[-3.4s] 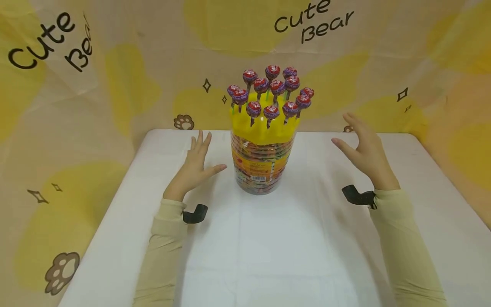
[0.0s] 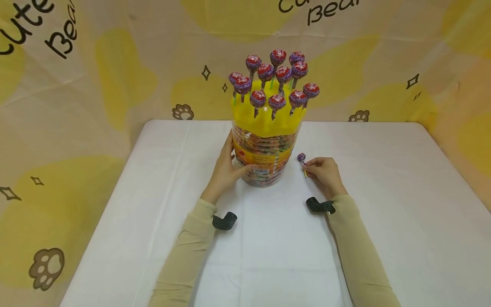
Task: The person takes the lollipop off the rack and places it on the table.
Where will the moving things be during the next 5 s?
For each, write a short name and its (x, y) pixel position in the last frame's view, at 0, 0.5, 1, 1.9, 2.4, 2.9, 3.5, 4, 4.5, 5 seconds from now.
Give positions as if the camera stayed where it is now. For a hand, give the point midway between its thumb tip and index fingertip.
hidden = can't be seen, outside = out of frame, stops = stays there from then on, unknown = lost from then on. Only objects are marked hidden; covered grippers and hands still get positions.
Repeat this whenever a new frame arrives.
purple and red wrapped lollipop: (311, 92) (311, 92) (311, 92) (311, 92) (311, 92) (310, 92) (312, 88) (324, 84) (328, 92) (336, 111)
right hand: (303, 167) (303, 167) (308, 161) (313, 120) (302, 108) (301, 107) (303, 101) (311, 99) (316, 105) (325, 123)

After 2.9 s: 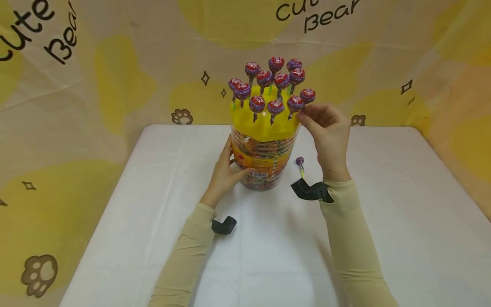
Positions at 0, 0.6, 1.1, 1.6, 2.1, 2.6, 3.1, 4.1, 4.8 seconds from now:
purple and red wrapped lollipop: (307, 97) (309, 93) (321, 90) (325, 97) (332, 115) (327, 134) (317, 156) (308, 163) (308, 163)
right hand: (299, 111) (300, 106) (308, 103) (313, 110) (322, 127) (320, 143) (314, 165) (309, 170) (308, 171)

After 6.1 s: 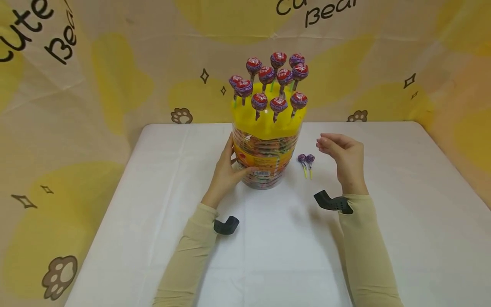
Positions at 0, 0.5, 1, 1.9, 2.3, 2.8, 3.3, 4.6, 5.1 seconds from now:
purple and red wrapped lollipop: (297, 60) (297, 60) (297, 60) (297, 60) (296, 60) (298, 59) (307, 57) (333, 118) (329, 138)
right hand: (319, 136) (318, 113) (309, 96) (295, 82) (293, 80) (293, 78) (297, 74) (322, 129) (320, 148)

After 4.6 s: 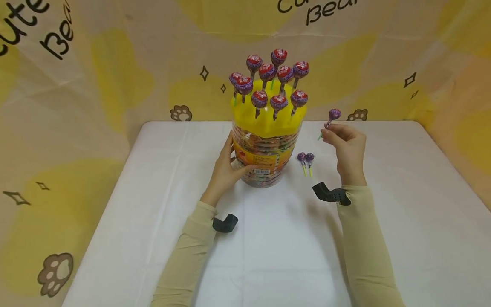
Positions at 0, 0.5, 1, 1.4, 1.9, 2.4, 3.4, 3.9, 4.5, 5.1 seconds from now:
purple and red wrapped lollipop: (333, 117) (329, 136) (321, 155) (319, 158) stops
right hand: (322, 127) (320, 146) (318, 164) (317, 166) (316, 167) (317, 167) (321, 155) (320, 134) (317, 107) (301, 92)

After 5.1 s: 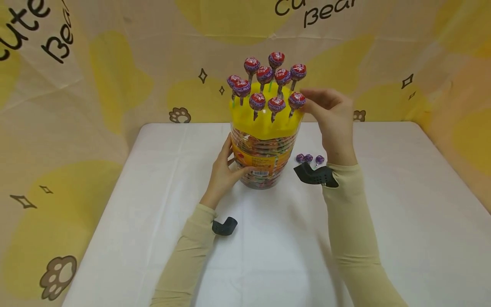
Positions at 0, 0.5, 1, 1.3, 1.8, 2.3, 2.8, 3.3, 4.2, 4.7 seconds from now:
purple and red wrapped lollipop: (298, 73) (298, 73) (297, 74) (298, 72) (314, 64) (333, 82) (335, 114) (335, 139) (326, 163) (326, 163)
right hand: (299, 94) (292, 91) (291, 91) (291, 89) (300, 81) (317, 97) (323, 126) (327, 149) (324, 172) (323, 171)

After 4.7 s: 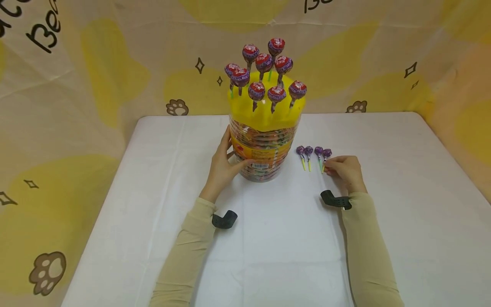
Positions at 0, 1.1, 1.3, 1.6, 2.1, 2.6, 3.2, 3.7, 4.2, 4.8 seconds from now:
purple and red wrapped lollipop: (298, 91) (298, 91) (298, 91) (298, 91) (298, 91) (298, 91) (298, 91) (298, 91) (295, 91) (307, 87)
right hand: (323, 164) (326, 161) (328, 157) (327, 148) (329, 138) (319, 134) (307, 119) (293, 108) (288, 105) (295, 99)

